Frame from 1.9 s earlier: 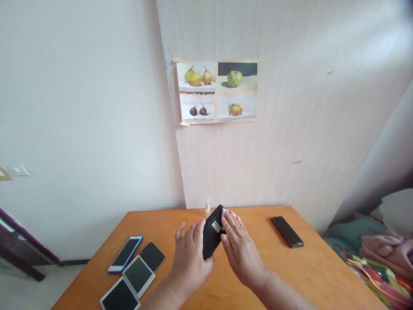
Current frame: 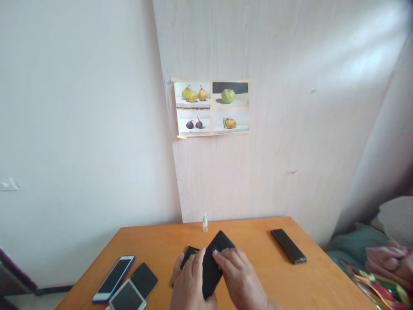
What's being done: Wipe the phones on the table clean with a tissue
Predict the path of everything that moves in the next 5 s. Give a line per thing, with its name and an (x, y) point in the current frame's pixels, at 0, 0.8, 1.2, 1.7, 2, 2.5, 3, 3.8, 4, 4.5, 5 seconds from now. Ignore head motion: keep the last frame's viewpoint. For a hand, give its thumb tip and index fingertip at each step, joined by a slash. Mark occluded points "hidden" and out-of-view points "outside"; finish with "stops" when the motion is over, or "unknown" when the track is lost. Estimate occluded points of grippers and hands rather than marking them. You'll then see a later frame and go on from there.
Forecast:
black smartphone: (215, 263) (218, 268) (217, 272) (217, 261) (219, 251) (214, 251) (215, 250) (206, 254) (206, 252) (206, 247) (211, 248)
small white tissue: (216, 253) (225, 243) (219, 245) (221, 253) (217, 257) (230, 234) (211, 255) (207, 257) (221, 231) (203, 261) (205, 255)
left hand: (202, 288)/(205, 251) (208, 289)/(209, 255) (202, 273)/(212, 255) (199, 275)/(206, 251) (208, 279)/(208, 246) (205, 279)/(205, 245) (204, 282)/(207, 247) (201, 277)/(197, 246) (207, 278)/(199, 246) (208, 277)/(207, 252) (205, 279)/(208, 265)
right hand: (223, 268)/(213, 258) (225, 251)/(219, 252) (223, 246)/(218, 251) (224, 255)/(221, 258) (224, 260)/(218, 261) (228, 248)/(224, 248) (217, 249)/(215, 251) (215, 254)/(210, 256) (224, 239)/(220, 240) (214, 255)/(210, 258) (215, 252)/(211, 254)

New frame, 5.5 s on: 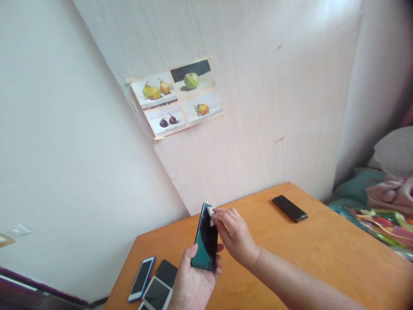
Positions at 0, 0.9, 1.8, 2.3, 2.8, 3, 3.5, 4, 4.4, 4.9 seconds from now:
black smartphone: (206, 238) (203, 244) (202, 243) (199, 240) (198, 239) (200, 230) (200, 232) (198, 236) (202, 239) (202, 240)
small white tissue: (212, 214) (208, 208) (206, 205) (207, 208) (204, 207) (191, 236) (194, 225) (200, 226) (210, 221) (212, 217)
left hand: (198, 245)/(210, 240) (195, 245)/(201, 238) (194, 246)/(200, 236) (191, 243)/(199, 233) (192, 244)/(198, 234) (190, 244)/(198, 236) (189, 244)/(198, 234) (189, 243)/(196, 235) (193, 243)/(202, 234) (194, 243)/(203, 237)
right hand: (219, 227)/(211, 224) (209, 250)/(202, 227) (203, 239)/(199, 218) (205, 245)/(201, 221) (205, 238)/(201, 215) (199, 273)/(189, 245) (201, 262)/(192, 236) (209, 248)/(197, 242) (214, 225)/(210, 226) (212, 223)/(209, 225)

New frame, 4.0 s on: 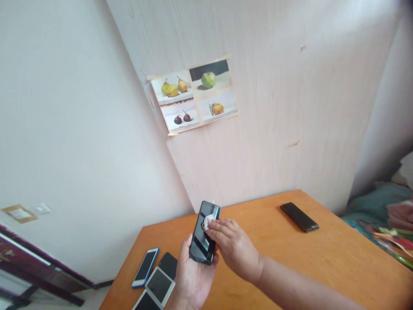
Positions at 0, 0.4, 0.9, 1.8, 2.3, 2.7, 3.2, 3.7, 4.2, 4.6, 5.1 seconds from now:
black smartphone: (205, 232) (209, 236) (209, 237) (216, 244) (237, 260) (246, 271) (246, 271) (246, 270) (246, 272) (246, 271) (243, 273)
small white tissue: (208, 222) (218, 219) (220, 215) (228, 225) (249, 250) (259, 265) (261, 264) (242, 280) (245, 278) (243, 273) (245, 254)
left hand: (195, 238)/(203, 231) (201, 238)/(209, 231) (201, 238)/(210, 234) (207, 240)/(220, 240) (242, 281)/(229, 256) (246, 294)/(238, 269) (246, 294)/(236, 265) (241, 293)/(233, 270) (241, 295)/(233, 271) stops
right hand: (216, 245)/(204, 238) (222, 224)/(218, 223) (220, 221)/(217, 222) (228, 222)/(230, 224) (246, 245)/(251, 250) (257, 262)/(259, 266) (263, 264)/(262, 264) (249, 300)/(242, 285) (252, 295)/(246, 281) (249, 292)/(243, 279) (246, 272)/(241, 263)

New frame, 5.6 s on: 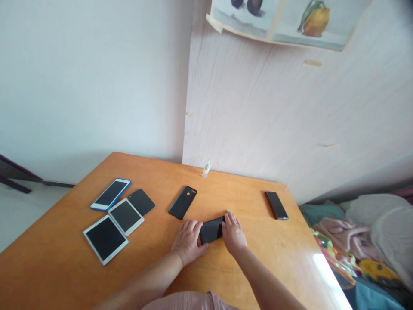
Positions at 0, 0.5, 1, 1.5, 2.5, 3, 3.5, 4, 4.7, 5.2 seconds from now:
small white tissue: (228, 213) (225, 222) (212, 235) (211, 233) (230, 222) (229, 222) (219, 227) (227, 223) (227, 225) (224, 222)
right hand: (221, 228)/(219, 218) (218, 240)/(217, 228) (212, 251)/(210, 238) (211, 247)/(208, 235) (222, 237)/(221, 226) (221, 240)/(220, 228) (217, 246)/(215, 232) (223, 240)/(220, 228) (222, 239)/(220, 226) (221, 232)/(218, 228)

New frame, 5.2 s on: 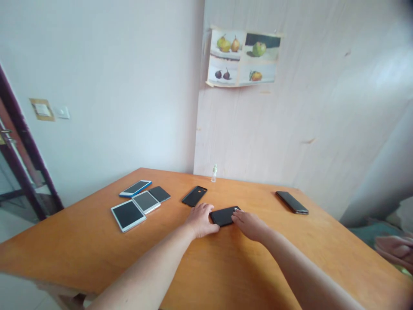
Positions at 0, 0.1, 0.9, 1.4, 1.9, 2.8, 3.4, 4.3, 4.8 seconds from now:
small white tissue: (236, 210) (236, 209) (234, 208) (241, 207) (232, 212) (225, 213) (238, 206) (242, 200) (238, 201)
right hand: (234, 220)/(231, 219) (233, 217)/(231, 219) (229, 219)/(225, 213) (233, 217)/(231, 213) (228, 220)/(225, 218) (225, 222)/(220, 218) (232, 215)/(229, 214) (234, 211)/(233, 202) (231, 212)/(230, 202)

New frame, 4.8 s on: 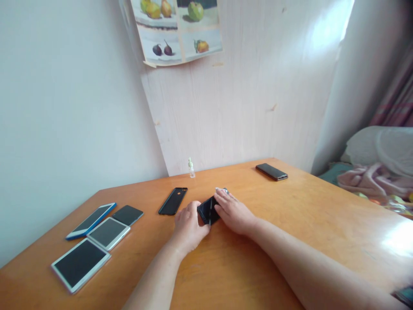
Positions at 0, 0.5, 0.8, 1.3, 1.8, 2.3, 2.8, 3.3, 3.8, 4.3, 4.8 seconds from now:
small white tissue: (221, 191) (210, 201) (227, 197) (224, 202) (211, 212) (210, 207) (217, 195) (224, 186) (230, 193) (225, 195) (213, 206)
right hand: (217, 207)/(213, 195) (211, 218)/(205, 205) (216, 215)/(216, 201) (218, 221)/(216, 207) (215, 226)/(207, 219) (215, 221)/(205, 213) (217, 212)/(208, 201) (223, 205)/(217, 192) (225, 206)/(221, 200) (225, 206)/(221, 201) (217, 221)/(208, 213)

